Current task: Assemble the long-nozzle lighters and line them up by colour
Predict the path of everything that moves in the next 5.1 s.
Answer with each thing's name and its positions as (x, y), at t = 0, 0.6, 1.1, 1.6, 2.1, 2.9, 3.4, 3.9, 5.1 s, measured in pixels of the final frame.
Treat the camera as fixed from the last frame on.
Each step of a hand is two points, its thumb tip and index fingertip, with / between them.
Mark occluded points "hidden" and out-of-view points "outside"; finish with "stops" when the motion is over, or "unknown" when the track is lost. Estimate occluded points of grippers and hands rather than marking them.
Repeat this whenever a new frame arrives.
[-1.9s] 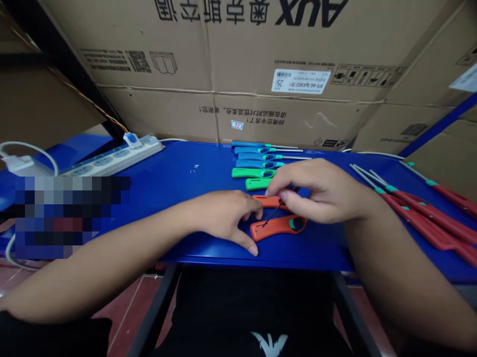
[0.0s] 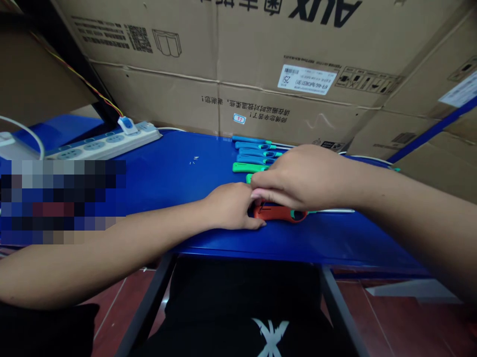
small dark-handled screwdriver: hidden hidden hidden (267, 199) (269, 197) (273, 193) (287, 191) (278, 193) hidden
right hand: (262, 195)/(262, 195) (266, 197)/(266, 197) (270, 202)/(262, 198) (269, 201)/(261, 200) (262, 198)/(264, 198) (275, 190)/(261, 185) (293, 188)/(285, 185) (281, 195)/(270, 192) (265, 208)/(264, 206)

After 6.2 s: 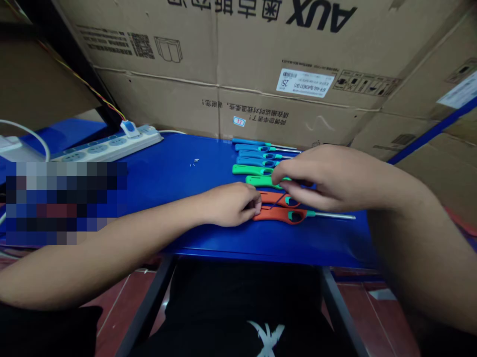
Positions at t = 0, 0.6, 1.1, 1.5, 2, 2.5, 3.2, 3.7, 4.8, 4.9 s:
small dark-handled screwdriver: (288, 191) (294, 194) (296, 192) (295, 192) (297, 192) (296, 192) (297, 190) (352, 163) outside outside
orange long-nozzle lighter: (286, 215) (289, 214) (286, 215) (286, 215) (286, 215) (286, 215) (286, 215) (291, 215) (294, 204) (294, 204)
left hand: (253, 212)/(256, 216) (263, 206)/(255, 204) (191, 155)/(188, 156) (199, 163)/(193, 162) (188, 165)/(191, 163) (194, 167)/(194, 168) (198, 163)/(194, 160) (280, 218)/(292, 189) (288, 211)/(299, 192) (288, 211)/(299, 193)
right hand: (287, 191)/(282, 194) (296, 192)/(287, 193) (296, 190)/(286, 190) (296, 190)/(286, 189) (296, 189)/(285, 189) (297, 189)/(286, 189) (297, 189)/(287, 188) (342, 163)/(329, 158) outside (476, 228)/outside

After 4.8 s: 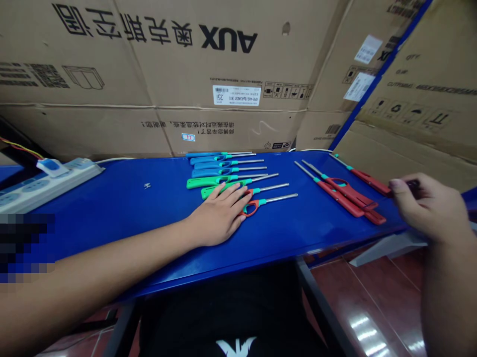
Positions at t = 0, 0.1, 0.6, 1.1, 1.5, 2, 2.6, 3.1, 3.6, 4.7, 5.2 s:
small dark-handled screwdriver: (411, 186) (405, 187) (407, 191) (388, 197) (291, 198) (239, 209) (215, 218) (209, 222) (208, 225) hidden (224, 219)
orange long-nozzle lighter: (249, 208) (249, 208) (249, 209) (249, 208) (243, 212) (224, 216) hidden hidden hidden hidden hidden
red long-nozzle lighter: (348, 191) (348, 191) (348, 191) (349, 200) (281, 208) (241, 229) (253, 233) (249, 228) (248, 228) (251, 226) (246, 227)
left hand: (246, 217)/(254, 195) (246, 217)/(254, 196) (245, 217)/(254, 198) (244, 220)/(256, 199) (234, 233)/(238, 220) (223, 226)/(223, 213) (225, 245)/(222, 231) (226, 244)/(222, 223) (226, 244)/(220, 227) (226, 245)/(222, 232) (226, 243)/(223, 230)
right hand: (388, 191)/(394, 189) (383, 192)/(390, 191) (385, 192)/(391, 193) (367, 196)/(373, 198) (274, 200)/(280, 205) (218, 214)/(231, 217) (196, 216)/(226, 217) (198, 220)/(216, 220) (206, 224)/(202, 225) (212, 222)/(215, 218) (212, 230)/(210, 230)

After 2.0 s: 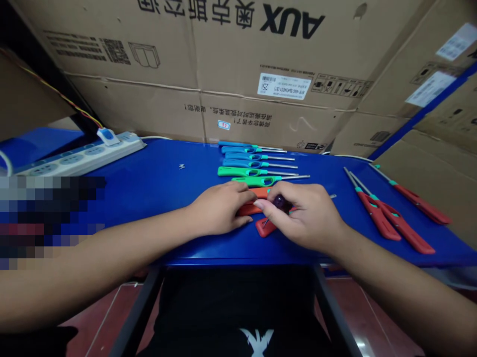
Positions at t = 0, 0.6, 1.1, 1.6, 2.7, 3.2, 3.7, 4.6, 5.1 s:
small dark-handled screwdriver: (280, 204) (251, 208) (247, 211) (246, 213) hidden (265, 211) hidden hidden hidden
left hand: (252, 218)/(252, 205) (251, 236)/(248, 222) (252, 235)/(248, 215) (252, 236)/(246, 217) (252, 236)/(248, 222) (252, 234)/(249, 222) unknown
right hand: (259, 205)/(269, 211) (236, 202)/(261, 210) (238, 207)/(252, 210) (246, 212)/(238, 213) (252, 211)/(251, 208) (252, 219)/(247, 219) (249, 215)/(251, 213) (255, 213)/(247, 210) (266, 217)/(244, 226)

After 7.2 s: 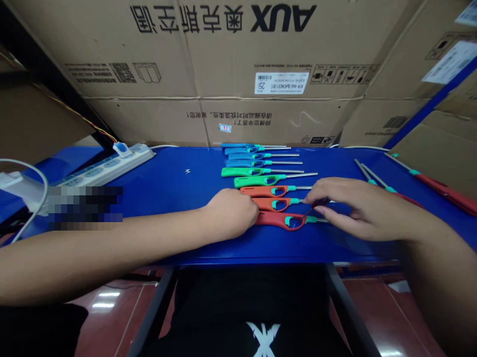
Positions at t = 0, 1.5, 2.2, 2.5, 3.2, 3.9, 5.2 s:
small dark-handled screwdriver: (319, 203) (322, 203) (396, 180) (429, 187) outside outside (316, 220)
red long-nozzle lighter: (285, 220) (286, 221) (286, 221) (297, 221) (293, 213) (293, 213) (259, 215)
red long-nozzle lighter: hidden hidden (395, 207) (395, 207) (395, 207) (395, 207) (304, 231)
left hand: (248, 214)/(241, 219) (189, 171)/(187, 170) (230, 175)/(231, 170) (290, 237)/(310, 221) (292, 225)/(306, 209) (292, 226)/(301, 205) (242, 147)/(242, 143)
right hand: (322, 212)/(305, 207) (326, 211)/(312, 205) (389, 189)/(388, 176) unknown

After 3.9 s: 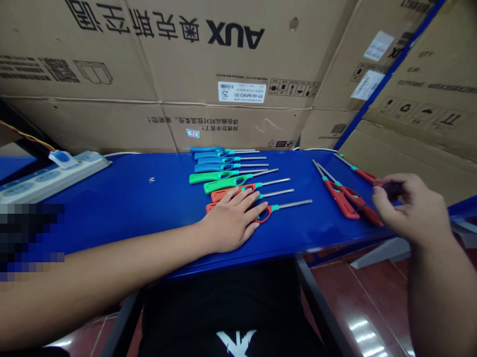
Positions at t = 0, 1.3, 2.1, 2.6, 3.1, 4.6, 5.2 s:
small dark-handled screwdriver: (391, 188) (272, 216) (249, 214) (237, 213) (234, 211) (221, 218) (220, 217)
red long-nozzle lighter: (259, 213) (227, 219) stops
red long-nozzle lighter: (339, 197) (265, 228) (250, 231) (242, 233) (243, 235) (251, 233) (250, 232)
left hand: (259, 225)/(267, 205) (212, 153)/(212, 149) (221, 158)/(223, 150) (229, 156)/(233, 150) (224, 238)/(234, 226) (229, 245)/(230, 226) (228, 243)/(224, 231)
right hand: (373, 191)/(377, 183) (264, 218)/(259, 215) (236, 221)/(231, 217) (224, 224)/(220, 216) (224, 220)/(222, 216) (215, 227)/(206, 227) (214, 225)/(209, 223)

